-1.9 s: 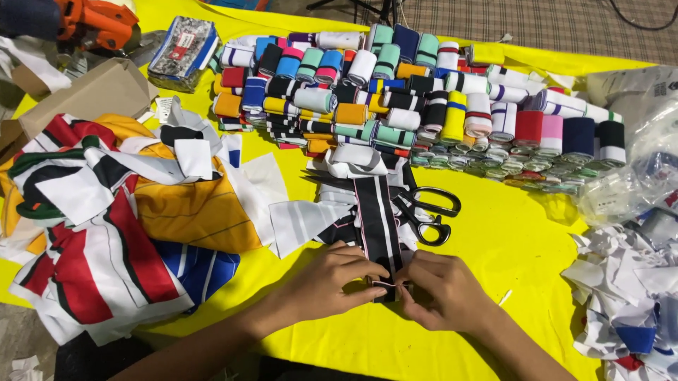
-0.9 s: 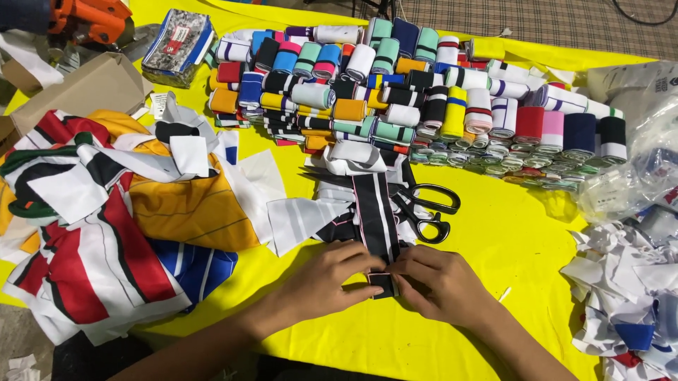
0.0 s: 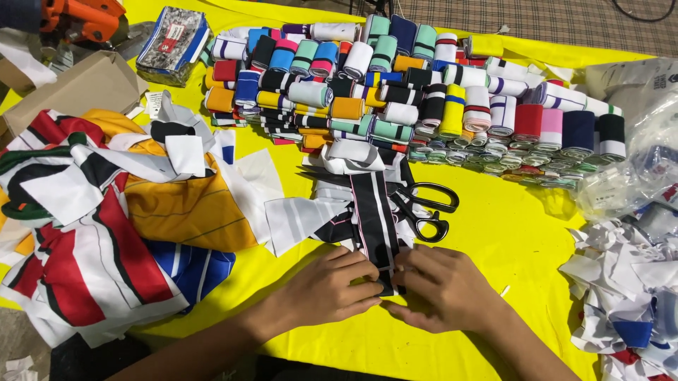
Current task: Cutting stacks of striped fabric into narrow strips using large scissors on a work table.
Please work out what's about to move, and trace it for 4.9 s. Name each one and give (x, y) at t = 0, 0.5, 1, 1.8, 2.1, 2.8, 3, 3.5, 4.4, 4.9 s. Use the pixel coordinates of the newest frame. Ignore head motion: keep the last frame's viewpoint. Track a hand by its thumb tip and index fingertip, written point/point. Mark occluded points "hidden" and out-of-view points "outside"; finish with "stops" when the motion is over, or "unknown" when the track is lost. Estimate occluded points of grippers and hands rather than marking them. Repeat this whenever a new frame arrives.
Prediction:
narrow black strip with white stripes: (375, 231) (374, 235) (373, 236) (376, 242) (375, 244) (375, 244) (375, 242) (375, 258) (379, 272) (375, 273)
right hand: (385, 307)/(399, 283) (393, 299)/(396, 292) (387, 283)/(387, 271) (391, 300)/(396, 294) (388, 288)/(396, 284) (385, 294)/(396, 281) (387, 290)/(391, 279) (386, 292)/(393, 290) (390, 301)/(391, 292) (382, 286)/(381, 274)

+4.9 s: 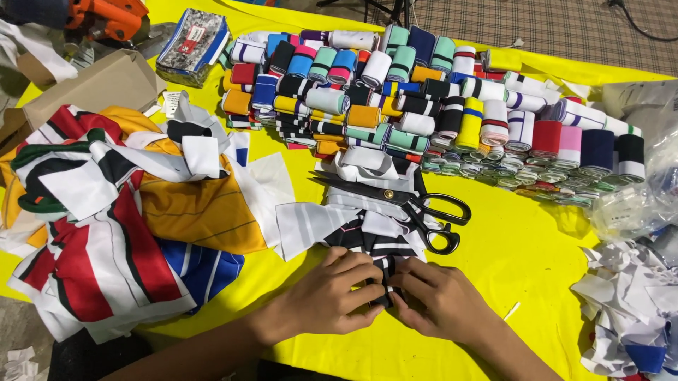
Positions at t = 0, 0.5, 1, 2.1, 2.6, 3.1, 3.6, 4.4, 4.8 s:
narrow black strip with white stripes: (385, 284) (384, 288) (379, 292) (384, 281) (361, 203) (261, 118) (374, 101) (387, 90) (375, 86)
left hand: (382, 306)/(377, 294) (385, 315)/(376, 294) (382, 301)/(370, 281) (374, 285)/(380, 277) (348, 212)/(351, 200) (261, 124)/(251, 110) (362, 92)/(372, 83) (378, 84)/(392, 72) (363, 87)/(371, 76)
right hand: (391, 297)/(390, 285) (390, 306)/(396, 295) (386, 292)/(392, 285) (386, 293)/(391, 280) (373, 214)/(374, 208) (276, 116)/(270, 99) (392, 109)/(386, 88) (405, 98)/(398, 78) (395, 88)/(389, 75)

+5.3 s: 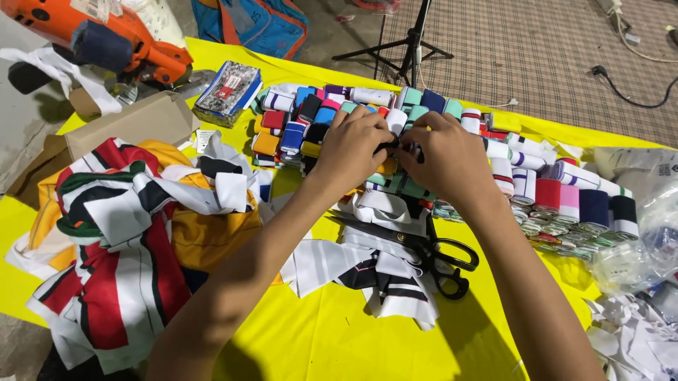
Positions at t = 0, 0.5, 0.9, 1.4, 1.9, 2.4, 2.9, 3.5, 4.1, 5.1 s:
large black scissors: (416, 244) (416, 244) (416, 244) (416, 244) (416, 244) (416, 244) (443, 264) (444, 266) (441, 262) (471, 270)
black striped fabric with white edges: (386, 266) (386, 266) (386, 266) (386, 266) (386, 266) (395, 269) (393, 270) (396, 275) (390, 270) (363, 305)
left hand: (384, 149)/(391, 140) (386, 154)/(391, 141) (392, 152)/(395, 143) (386, 150)/(389, 145) (399, 274)/(400, 245) (382, 261)/(392, 254) (371, 243)/(370, 251) (392, 272)/(395, 267) (390, 289)/(384, 279) (336, 224)/(341, 247)
right hand: (406, 154)/(405, 140) (407, 160)/(411, 142) (410, 162)/(413, 149) (407, 158)/(409, 147) (419, 280)/(428, 259) (432, 282)/(443, 257) (445, 276)/(472, 276) (440, 291)/(442, 284) (425, 287)/(438, 253) (451, 273)/(471, 262)

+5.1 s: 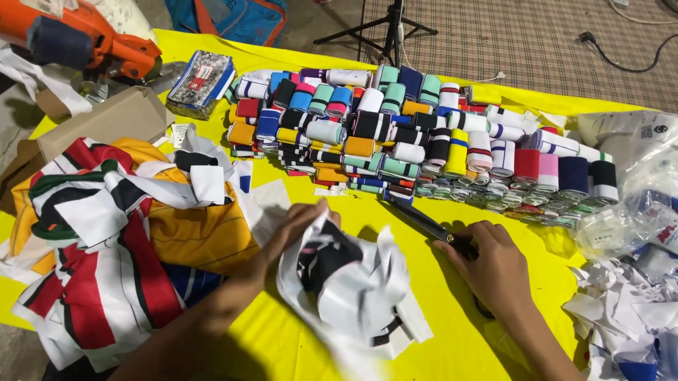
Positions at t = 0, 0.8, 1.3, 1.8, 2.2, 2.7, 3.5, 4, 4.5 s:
large black scissors: (452, 241) (464, 257) stops
black striped fabric with white edges: (347, 284) (371, 290) (367, 293) (370, 293) (370, 294) (371, 291) (365, 257) (373, 262) (370, 271)
left hand: (317, 206)/(323, 228) (361, 257)/(375, 229) (375, 275)/(375, 243) (389, 270)/(383, 228) (389, 270)/(383, 225) (390, 264)/(384, 230) (313, 171)/(362, 185) (350, 202)/(355, 185) (368, 224)/(374, 193)
right hand: (437, 247)/(457, 235) (412, 259)/(407, 247) (413, 245)/(417, 221) (400, 206)/(396, 203) (406, 201)/(402, 197) (392, 212)/(392, 200) (403, 214)/(395, 222) (412, 249)/(409, 265) (406, 243)/(405, 248)

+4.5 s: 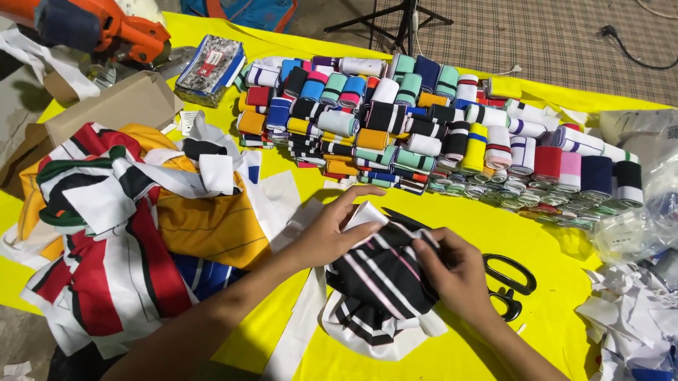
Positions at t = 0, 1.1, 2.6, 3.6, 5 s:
large black scissors: (487, 270) (487, 270) (487, 270) (458, 247) (486, 261)
black striped fabric with white edges: (379, 273) (392, 278) (382, 288) (388, 289) (383, 283)
left hand: (379, 224)/(385, 192) (386, 241)/(386, 190) (399, 252)/(407, 241) (395, 253)/(405, 219) (376, 228)/(370, 180)
right hand: (416, 245)/(415, 249) (451, 277)/(417, 252) (408, 281)/(419, 298) (443, 252)/(440, 256) (494, 287)/(506, 291)

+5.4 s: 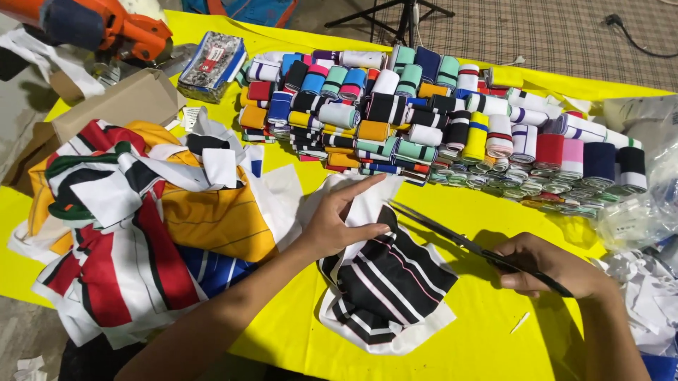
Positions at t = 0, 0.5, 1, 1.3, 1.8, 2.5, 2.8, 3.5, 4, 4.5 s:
large black scissors: (485, 254) (472, 250) (468, 251) (463, 250) (461, 250) (461, 251) (462, 251) (459, 249) (440, 222) (430, 218)
black striped fabric with white edges: (388, 275) (389, 272) (390, 271) (390, 272) (390, 273) (388, 274) (388, 274) (388, 272) (392, 285) (394, 291)
left hand: (385, 227)/(383, 175) (387, 227)/(385, 174) (389, 230)/(387, 176) (389, 231)/(388, 177) (388, 232)/(387, 177) (389, 234)/(386, 176) (388, 234)/(387, 177) (385, 228)/(382, 169) (404, 275)/(406, 192) (405, 277)/(400, 193)
right hand: (504, 281)/(491, 271) (483, 278)/(494, 286) (475, 278)/(489, 286) (472, 278)/(484, 288) (471, 277)/(481, 288) (468, 277)/(484, 290) (473, 279)/(486, 290) (472, 279)/(486, 290) (433, 261)/(416, 250) (409, 254)/(414, 255)

